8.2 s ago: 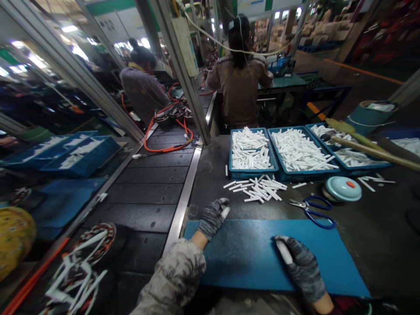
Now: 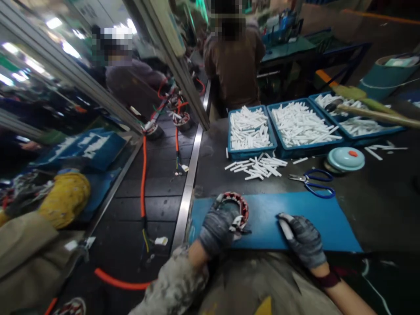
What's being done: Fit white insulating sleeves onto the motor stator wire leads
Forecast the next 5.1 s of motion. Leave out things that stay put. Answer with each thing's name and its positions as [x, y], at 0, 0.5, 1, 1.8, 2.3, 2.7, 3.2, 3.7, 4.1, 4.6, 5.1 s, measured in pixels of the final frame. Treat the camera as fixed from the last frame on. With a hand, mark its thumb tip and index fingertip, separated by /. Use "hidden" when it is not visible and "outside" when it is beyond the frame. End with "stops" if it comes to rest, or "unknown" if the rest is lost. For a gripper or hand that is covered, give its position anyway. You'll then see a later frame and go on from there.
copper-wound motor stator with orange cable: [232, 213] [249, 208] [249, 209] [249, 209] [248, 209] [248, 209] [249, 209] [237, 203] stops
white insulating sleeve: hidden hidden hidden hidden hidden hidden hidden hidden [268, 198] [257, 198] [262, 205]
left hand: [241, 231]/[240, 216] [233, 232]/[220, 202] [217, 202]/[217, 199] [243, 207]/[246, 202] [246, 208]/[243, 211] [251, 212]/[239, 214] [244, 232]/[243, 203] [247, 219]/[236, 199] [234, 223]/[235, 211] [234, 224]/[238, 211] [241, 218]/[241, 208]
right hand: [283, 222]/[280, 216] [290, 221]/[285, 215] [272, 217]/[264, 208] [255, 209]/[245, 202] [250, 208]/[244, 204] [255, 208]/[252, 204] [264, 220]/[266, 209] [277, 173]/[278, 168] [271, 202]/[265, 195] [255, 208]/[250, 200] [257, 203]/[260, 209]

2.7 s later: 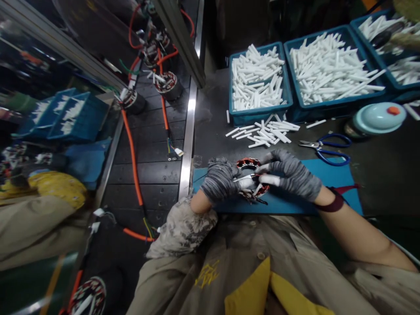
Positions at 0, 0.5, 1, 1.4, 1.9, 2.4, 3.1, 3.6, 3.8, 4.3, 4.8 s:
copper-wound motor stator with orange cable: [249, 178] [250, 178] [238, 173] stops
white insulating sleeve: hidden hidden hidden [273, 167] [260, 167] [266, 174] [264, 161] stops
white insulating sleeve: hidden hidden hidden hidden hidden hidden [282, 140] [281, 175] [275, 176] [259, 179] [262, 180]
left hand: [253, 181]/[240, 183] [244, 200]/[245, 172] [248, 188]/[237, 168] [234, 192]/[236, 180] [234, 192]/[238, 180] [241, 187]/[241, 177] [243, 183]/[248, 174] [244, 184]/[249, 175] [245, 184]/[250, 175] [244, 184]/[249, 176] [246, 187]/[244, 177]
right hand: [259, 178]/[255, 173] [267, 189]/[269, 178] [283, 140]/[285, 134] [277, 172]/[270, 164] [258, 177]/[252, 169] [261, 173]/[262, 178] [279, 146]/[276, 144] [278, 178]/[275, 172] [271, 180]/[267, 174] [256, 173]/[255, 196] [292, 184]/[287, 181]

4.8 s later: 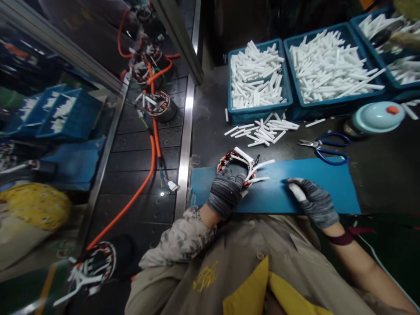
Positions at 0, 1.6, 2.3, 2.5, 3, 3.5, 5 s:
copper-wound motor stator with orange cable: [236, 171] [89, 225] [92, 254] [93, 266] stops
copper-wound motor stator with orange cable: [160, 106] [160, 106] [160, 122] [163, 135] [203, 182] [233, 186] [237, 181]
left hand: [245, 187]/[243, 176] [136, 196]/[116, 196] [181, 133]/[168, 122] [178, 148]/[170, 138] [222, 191]/[213, 180] [222, 161]/[230, 157] unknown
right hand: [291, 184]/[286, 181] [286, 190]/[282, 183] [286, 189]/[281, 182] [286, 188]/[281, 182] [286, 187]/[283, 182] [244, 200]/[230, 194] [235, 179]/[240, 176]

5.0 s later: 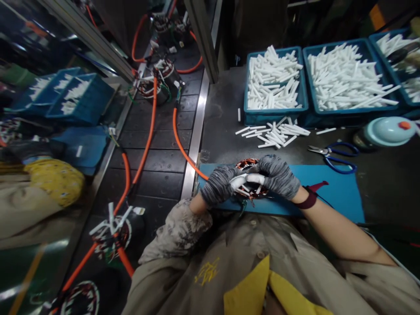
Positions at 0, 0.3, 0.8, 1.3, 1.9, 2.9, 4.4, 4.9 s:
white insulating sleeve: hidden hidden hidden hidden [295, 175] [283, 180] [303, 191] [293, 193]
right hand: [246, 176]/[249, 174] [252, 174]/[244, 172] [268, 170]/[267, 165] [267, 156]/[265, 152] [290, 175]/[288, 171] [283, 181]/[280, 177] [289, 178]/[287, 177] [274, 181]/[273, 179]

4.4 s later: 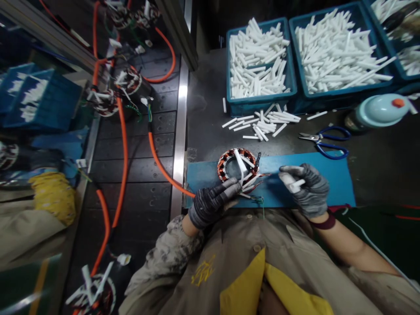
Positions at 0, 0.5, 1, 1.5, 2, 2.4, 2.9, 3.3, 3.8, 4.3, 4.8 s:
white insulating sleeve: [295, 184] [285, 187] [292, 163] [278, 169] [283, 155] [286, 171] [283, 164] [279, 168] [274, 199] [285, 171] [262, 186]
right hand: [280, 172]/[279, 170] [265, 176]/[264, 173] [284, 168]/[280, 157] [276, 170]/[271, 168] [281, 159]/[276, 154] [284, 172]/[282, 167] [280, 167]/[278, 161] [269, 171]/[268, 165] [267, 186]/[261, 186] [279, 176]/[276, 168] [264, 188]/[258, 183]

